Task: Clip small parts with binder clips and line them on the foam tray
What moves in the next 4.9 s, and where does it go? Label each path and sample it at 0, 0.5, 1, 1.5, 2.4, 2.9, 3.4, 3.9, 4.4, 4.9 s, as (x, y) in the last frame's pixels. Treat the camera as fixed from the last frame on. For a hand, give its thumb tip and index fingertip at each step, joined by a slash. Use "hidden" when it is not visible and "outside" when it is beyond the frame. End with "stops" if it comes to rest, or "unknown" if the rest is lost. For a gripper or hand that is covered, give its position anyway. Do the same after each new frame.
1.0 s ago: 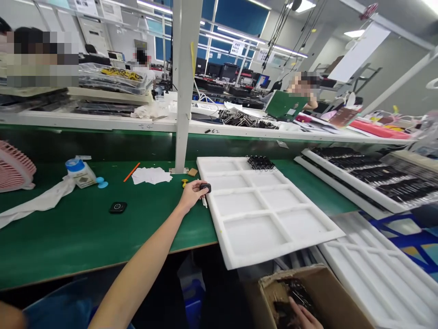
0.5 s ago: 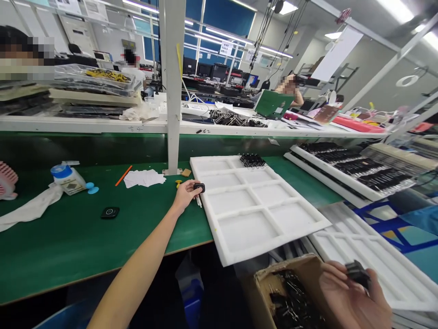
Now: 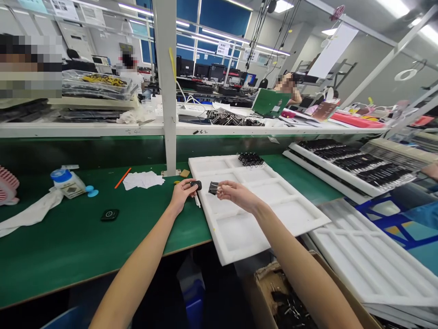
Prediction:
small black square part: (196, 185) (196, 187) (197, 189) (196, 184) (198, 185) (199, 187) (200, 188) (198, 192) (200, 191) (247, 159)
black binder clip: (214, 188) (209, 187) (205, 189) (202, 186) (195, 192) (194, 194) (193, 195) (192, 197) (195, 196) (241, 156)
black binder clip: hidden hidden hidden hidden hidden (284, 231) (213, 185) (207, 192) (207, 192) (255, 159)
right hand: (220, 187)/(217, 189) (216, 182)/(213, 190) (213, 186)/(208, 191) (317, 208)/(308, 200) (292, 289)/(292, 294) (294, 236)/(286, 244) (219, 179)/(217, 186) (214, 189)/(210, 194) (213, 187)/(212, 195) (246, 157)/(243, 161)

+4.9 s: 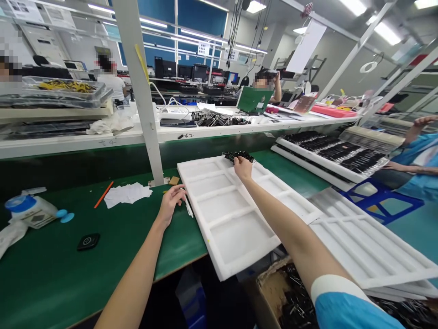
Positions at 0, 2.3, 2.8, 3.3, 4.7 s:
small black square part: hidden (86, 248) (96, 239) hidden (185, 197)
black binder clip: hidden hidden (304, 305) (313, 232) (193, 197)
left hand: (184, 190)/(186, 186) (95, 243)/(84, 240) (105, 237)/(91, 236) unknown

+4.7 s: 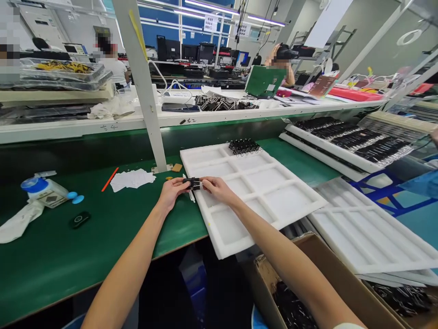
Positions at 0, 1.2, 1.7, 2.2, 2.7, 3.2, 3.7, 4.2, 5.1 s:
small black square part: (188, 184) (182, 177) (184, 180) (186, 184) (184, 184) (186, 185) (188, 186) (192, 190) (204, 178)
black binder clip: (195, 184) (179, 184) (181, 188) (180, 194) (179, 193) (180, 194) (182, 193) (186, 198) (196, 180)
black binder clip: hidden hidden hidden (324, 214) (210, 165) (202, 173) (204, 187) (199, 189) (210, 177)
left hand: (192, 183)/(188, 180) (186, 177)/(182, 170) (188, 180)/(184, 173) (190, 185)/(188, 178) (189, 184)/(188, 178) (189, 185)/(189, 179) (190, 186)/(190, 180) (195, 191)/(196, 184) (184, 177)/(185, 171)
right hand: (203, 180)/(198, 186) (283, 278)/(286, 278) (312, 266)/(318, 281) (332, 221)/(339, 218) (213, 164)/(220, 165) (207, 177)/(205, 181) (207, 177)/(205, 184) (204, 182)/(199, 184) (209, 172)/(209, 174)

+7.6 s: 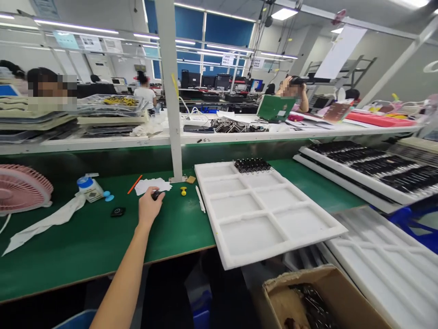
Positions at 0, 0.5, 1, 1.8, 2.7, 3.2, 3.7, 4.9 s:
small black square part: (156, 195) (181, 189) (184, 189) (191, 192) (189, 187) (187, 184) (187, 186) (211, 191)
black binder clip: hidden hidden hidden (198, 190) (194, 188) (186, 191) (185, 194) (209, 199)
left hand: (164, 192)/(160, 189) (189, 190)/(185, 186) (190, 188)/(189, 185) (193, 191)/(193, 188) (192, 188)/(188, 183) (190, 184)/(189, 181) (191, 186)/(188, 182) (206, 190)/(204, 186)

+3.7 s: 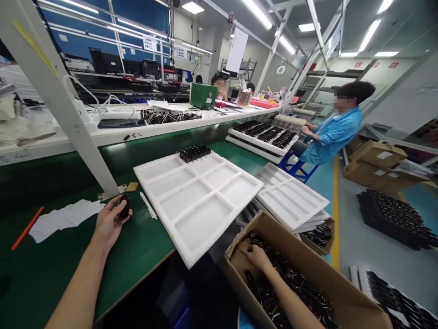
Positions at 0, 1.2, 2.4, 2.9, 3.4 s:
small black square part: (123, 203) (157, 197) (135, 207) (138, 210) (176, 162)
black binder clip: (123, 214) (156, 207) (130, 215) (133, 218) (171, 164)
black binder clip: hidden (172, 188) (141, 202) (146, 211) (182, 160)
left hand: (129, 201)/(125, 196) (149, 198)/(147, 194) (138, 208)/(137, 199) (141, 212)/(141, 200) (131, 201)/(138, 198)
right hand: (243, 249)/(249, 255) (162, 183)/(167, 185) (142, 192)/(148, 194) (143, 210)/(143, 207) (176, 167)/(178, 166)

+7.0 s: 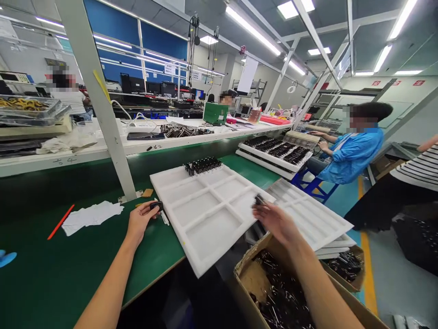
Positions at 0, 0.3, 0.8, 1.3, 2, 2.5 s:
black binder clip: hidden (172, 187) (162, 205) (160, 207) (152, 208) (151, 212)
left hand: (160, 207)/(156, 201) (155, 204)/(152, 199) (151, 203)/(149, 200) (156, 206)/(154, 203) (154, 202)/(148, 200) (156, 201)/(150, 199)

